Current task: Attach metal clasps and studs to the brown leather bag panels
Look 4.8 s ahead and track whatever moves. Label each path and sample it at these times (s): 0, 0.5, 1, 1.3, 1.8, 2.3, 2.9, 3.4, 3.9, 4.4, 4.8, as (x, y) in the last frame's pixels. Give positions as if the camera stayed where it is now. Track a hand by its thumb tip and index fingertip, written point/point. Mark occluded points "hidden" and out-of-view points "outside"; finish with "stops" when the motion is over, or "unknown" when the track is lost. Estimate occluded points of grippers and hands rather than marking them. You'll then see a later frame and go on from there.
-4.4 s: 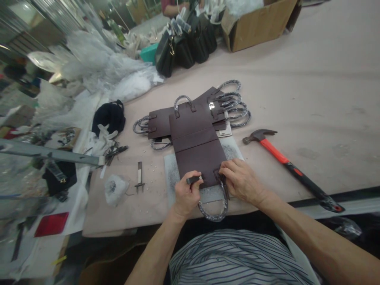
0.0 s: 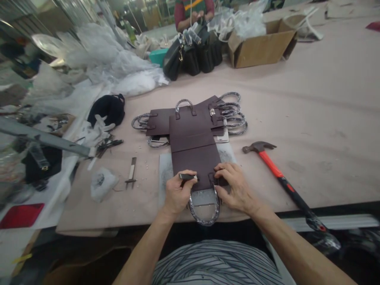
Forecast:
red and black claw hammer: (282, 181) (282, 181) (282, 181) (282, 181) (282, 181) (282, 181) (282, 181) (280, 176) (298, 184) (284, 180) (278, 178)
flat dark metal punch: (188, 177) (186, 176) (188, 177) (182, 174) (188, 177) (190, 177) (197, 174) stops
left hand: (194, 178)/(195, 175) (193, 178)/(193, 175) (195, 179)/(194, 176) (190, 176)/(190, 173) (196, 180)/(196, 177) (197, 179)/(197, 176) (199, 177)/(202, 176) (201, 177)/(204, 177) stops
right hand: (218, 186)/(217, 180) (218, 184)/(216, 180) (218, 184)/(216, 180) (218, 184)/(215, 179) (218, 184)/(215, 179) (218, 184)/(215, 179) (218, 184)/(216, 180) (272, 172)/(275, 169) (266, 165)/(267, 177) unknown

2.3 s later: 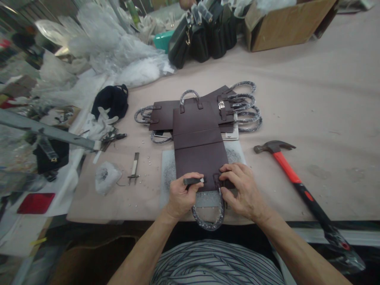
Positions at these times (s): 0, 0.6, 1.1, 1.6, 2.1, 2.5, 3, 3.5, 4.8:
red and black claw hammer: (297, 184) (297, 184) (298, 183) (343, 217) (307, 193) (296, 186) stops
flat dark metal punch: (193, 181) (200, 177) (201, 177) (203, 175) (203, 177) (204, 177) (202, 179) (143, 161) (139, 186)
left hand: (200, 181)/(201, 178) (204, 179)/(207, 178) (205, 179)/(208, 178) (206, 178)/(209, 178) (206, 179)/(209, 179) (207, 179)/(209, 178) (205, 180)/(209, 179) (149, 168)/(150, 167) (153, 170)/(152, 170)
right hand: (224, 187)/(221, 182) (224, 187)/(222, 183) (288, 177)/(291, 174) (291, 180)/(288, 191) unknown

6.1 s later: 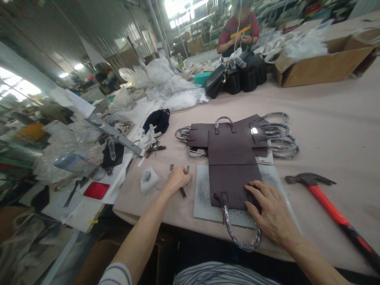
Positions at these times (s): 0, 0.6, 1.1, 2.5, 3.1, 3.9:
red and black claw hammer: (343, 226) (343, 226) (343, 226) (353, 235) (354, 247) hidden
thin metal rod punch: (188, 169) (200, 172) (232, 190) (237, 193) stops
left hand: (189, 175)/(187, 175) (206, 172)/(202, 170) (232, 186)/(232, 188) (237, 193)/(241, 196) stops
right hand: (248, 200)/(245, 188) (248, 202)/(245, 189) (248, 202)/(245, 189) (337, 218)/(344, 221) (316, 218)/(326, 233) unknown

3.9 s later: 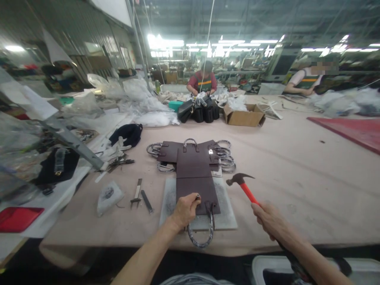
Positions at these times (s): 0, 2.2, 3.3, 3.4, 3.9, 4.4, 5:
brown leather bag panel with handles: (194, 177) hidden outside outside outside hidden hidden
brown leather bag panel with metal clasp: (173, 152) (173, 152) (173, 152) (173, 152) (173, 152) (173, 152) (194, 150)
thin metal rod punch: (198, 199) (157, 180) stops

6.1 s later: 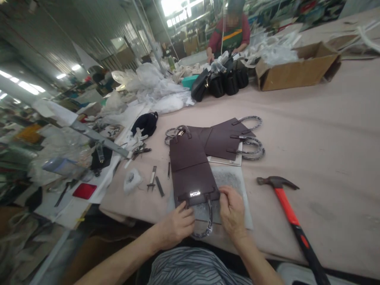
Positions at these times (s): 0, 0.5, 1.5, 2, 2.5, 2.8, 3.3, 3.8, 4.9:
two-pronged metal punch: (152, 178) (152, 178) (152, 178) (153, 172) (153, 175) (146, 176) (160, 195) (154, 197) (166, 194)
left hand: (188, 227)/(191, 229) (183, 231)/(181, 234) (155, 179)/(156, 181) (155, 176)/(154, 178) (152, 183)/(150, 182) (153, 183)/(151, 180) (166, 196)/(165, 193) (164, 197)/(164, 194) (174, 196)/(174, 193)
right hand: (223, 194)/(218, 192) (204, 202)/(203, 195) (205, 199)/(205, 196) stops

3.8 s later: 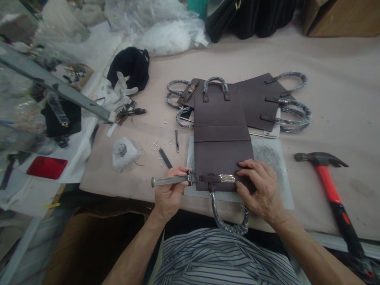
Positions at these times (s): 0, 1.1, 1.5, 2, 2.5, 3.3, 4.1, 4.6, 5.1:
red and black claw hammer: (335, 203) (335, 203) (335, 203) (335, 203) (335, 203) outside (376, 236) (347, 205) (354, 207)
two-pronged metal punch: (172, 180) (190, 177) (186, 174) (198, 177) (203, 174) (209, 173) (212, 174) (207, 175) (201, 179)
left hand: (187, 181)/(186, 176) (201, 179)/(203, 176) (198, 178)/(200, 175) (204, 179)/(206, 177) (205, 179)/(210, 178) (206, 179)/(211, 180) (207, 181)/(213, 182) (207, 182)/(210, 179) (205, 183)/(208, 180)
right hand: (239, 180)/(238, 176) (239, 180)/(238, 176) (239, 180)/(239, 176) (240, 181)/(239, 177) (281, 180)/(282, 173) outside/(377, 218) (326, 201)/(332, 221) (313, 179)/(314, 181) (243, 178)/(239, 164)

